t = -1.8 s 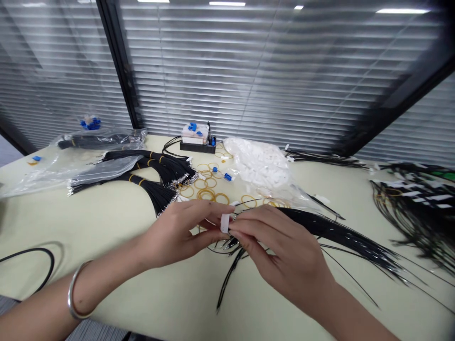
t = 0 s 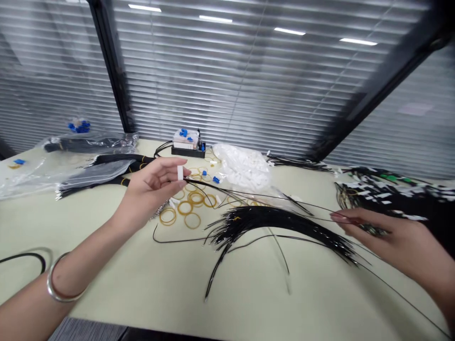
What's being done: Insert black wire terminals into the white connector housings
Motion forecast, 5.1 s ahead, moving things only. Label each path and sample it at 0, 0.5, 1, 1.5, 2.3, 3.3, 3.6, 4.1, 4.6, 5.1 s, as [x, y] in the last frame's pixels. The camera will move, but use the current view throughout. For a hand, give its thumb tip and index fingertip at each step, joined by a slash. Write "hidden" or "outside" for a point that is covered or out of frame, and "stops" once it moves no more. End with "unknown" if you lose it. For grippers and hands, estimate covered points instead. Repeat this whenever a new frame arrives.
white connector housing with black wires: [181, 173] [183, 176] [184, 176] [186, 180] [196, 195] [198, 196] [198, 199] [197, 200] [199, 198] [205, 203]
left hand: [186, 183]/[187, 164] [188, 186]/[189, 167] [189, 186]/[191, 168] [191, 190]/[192, 170] [196, 204]/[202, 189] [196, 202]/[204, 189] [197, 203]/[205, 191] [198, 200]/[205, 192] [199, 204]/[204, 190] [206, 208]/[204, 218]
right hand: [338, 223]/[332, 219] [327, 234]/[308, 214] [249, 203]/[237, 171] [217, 217]/[211, 198] [343, 277]/[320, 286] [321, 258]/[312, 246] [327, 254]/[317, 241] [270, 261]/[264, 211] [219, 209]/[212, 205] [224, 209]/[216, 204]

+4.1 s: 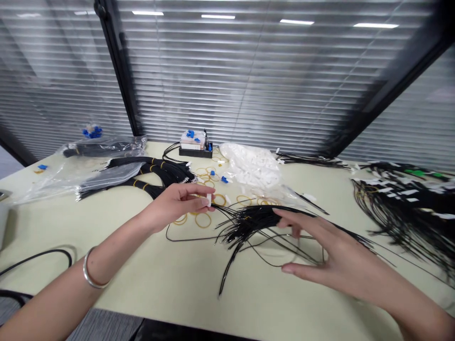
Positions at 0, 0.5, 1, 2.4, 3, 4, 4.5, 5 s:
white connector housing with black wires: [209, 200] [210, 198] [217, 202] [224, 222] [226, 218] [222, 217] [220, 215] [218, 205]
left hand: [210, 200]/[216, 192] [211, 203]/[215, 190] [218, 208]/[216, 217] [229, 224]/[227, 224] [225, 224]/[227, 220] [225, 223]/[221, 223] [225, 214]/[222, 218] [221, 210]/[221, 207]
right hand: [284, 260]/[277, 210] [230, 209]/[223, 204] [236, 208]/[228, 203] [244, 218]/[242, 217] [242, 220]/[239, 223] [236, 221]/[238, 224] [254, 210]/[252, 225] [253, 219]/[252, 227]

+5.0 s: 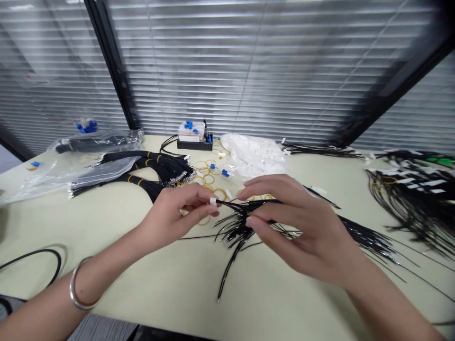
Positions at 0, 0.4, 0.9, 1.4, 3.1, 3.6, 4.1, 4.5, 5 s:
white connector housing with black wires: [213, 202] [215, 203] [207, 194] [205, 185] [219, 229] [221, 222] [210, 195] [212, 199] [221, 211]
single black wire with terminal: hidden hidden hidden hidden [338, 241] [306, 228] [269, 214] [235, 200] [238, 213]
left hand: [216, 208]/[217, 205] [207, 208]/[219, 211] [210, 195]/[212, 192] [211, 196]/[200, 174] [220, 235]/[222, 234] [223, 233]/[224, 228] [215, 203]/[215, 201] [218, 208]/[215, 206] [225, 219]/[226, 218]
right hand: [254, 218]/[253, 227] [237, 231]/[241, 230] [237, 215]/[236, 201] [239, 208]/[239, 201] [326, 244]/[342, 254] unknown

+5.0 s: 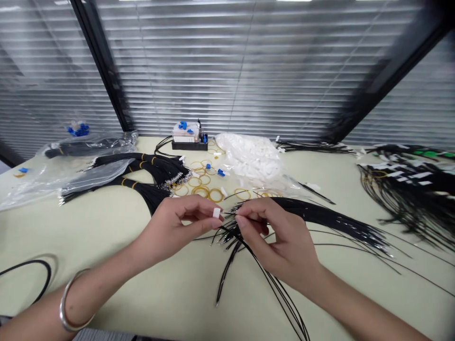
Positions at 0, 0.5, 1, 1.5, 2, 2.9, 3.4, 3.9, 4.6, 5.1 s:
single black wire with terminal: [233, 215] [229, 214] [232, 211] [232, 214] [303, 211] [231, 215] [231, 217] [232, 221] stops
left hand: [221, 222]/[222, 220] [222, 224]/[222, 223] [221, 223]/[219, 221] [221, 223]/[220, 220] [221, 223]/[217, 220] [222, 226]/[220, 222] [224, 227]/[220, 222] [225, 230]/[221, 226] stops
right hand: [242, 219]/[242, 221] [237, 217]/[230, 218] [241, 213]/[227, 221] [240, 213]/[232, 220] [308, 231]/[305, 209] [243, 218]/[234, 220] [238, 218]/[235, 224] [238, 223]/[240, 232] stops

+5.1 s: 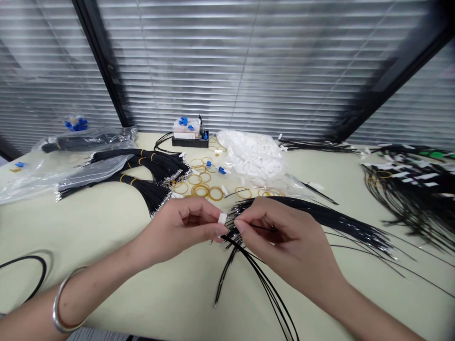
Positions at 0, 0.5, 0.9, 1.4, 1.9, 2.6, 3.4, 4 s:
left hand: [227, 231]/[223, 227] [228, 230]/[224, 227] [226, 230]/[221, 225] [229, 231]/[227, 228] [227, 233]/[228, 228] [228, 232]/[228, 227] [229, 234]/[228, 228] [231, 241]/[223, 234]
right hand: [240, 221]/[242, 234] [241, 221]/[243, 233] [242, 224]/[243, 232] [241, 224]/[243, 237] [243, 225]/[246, 238] [239, 225]/[241, 238] [239, 224]/[242, 237] [233, 226]/[237, 242]

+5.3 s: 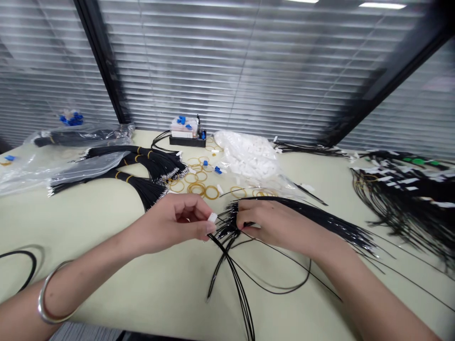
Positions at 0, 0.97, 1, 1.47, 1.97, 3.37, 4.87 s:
white connector housing with black wires: [213, 219] [212, 218] [212, 218] [213, 218] [212, 213] [203, 199] [215, 214]
single black wire with terminal: [281, 292] [277, 293] [277, 293] [278, 292] [262, 285] hidden hidden
single black wire with terminal: [242, 224] hidden hidden hidden [233, 220] [277, 177] [226, 218]
left hand: [217, 227]/[211, 225] [217, 227]/[211, 225] [218, 227]/[211, 225] [217, 227]/[211, 224] [215, 222]/[213, 219] [210, 203]/[205, 205] [221, 224]/[216, 221]

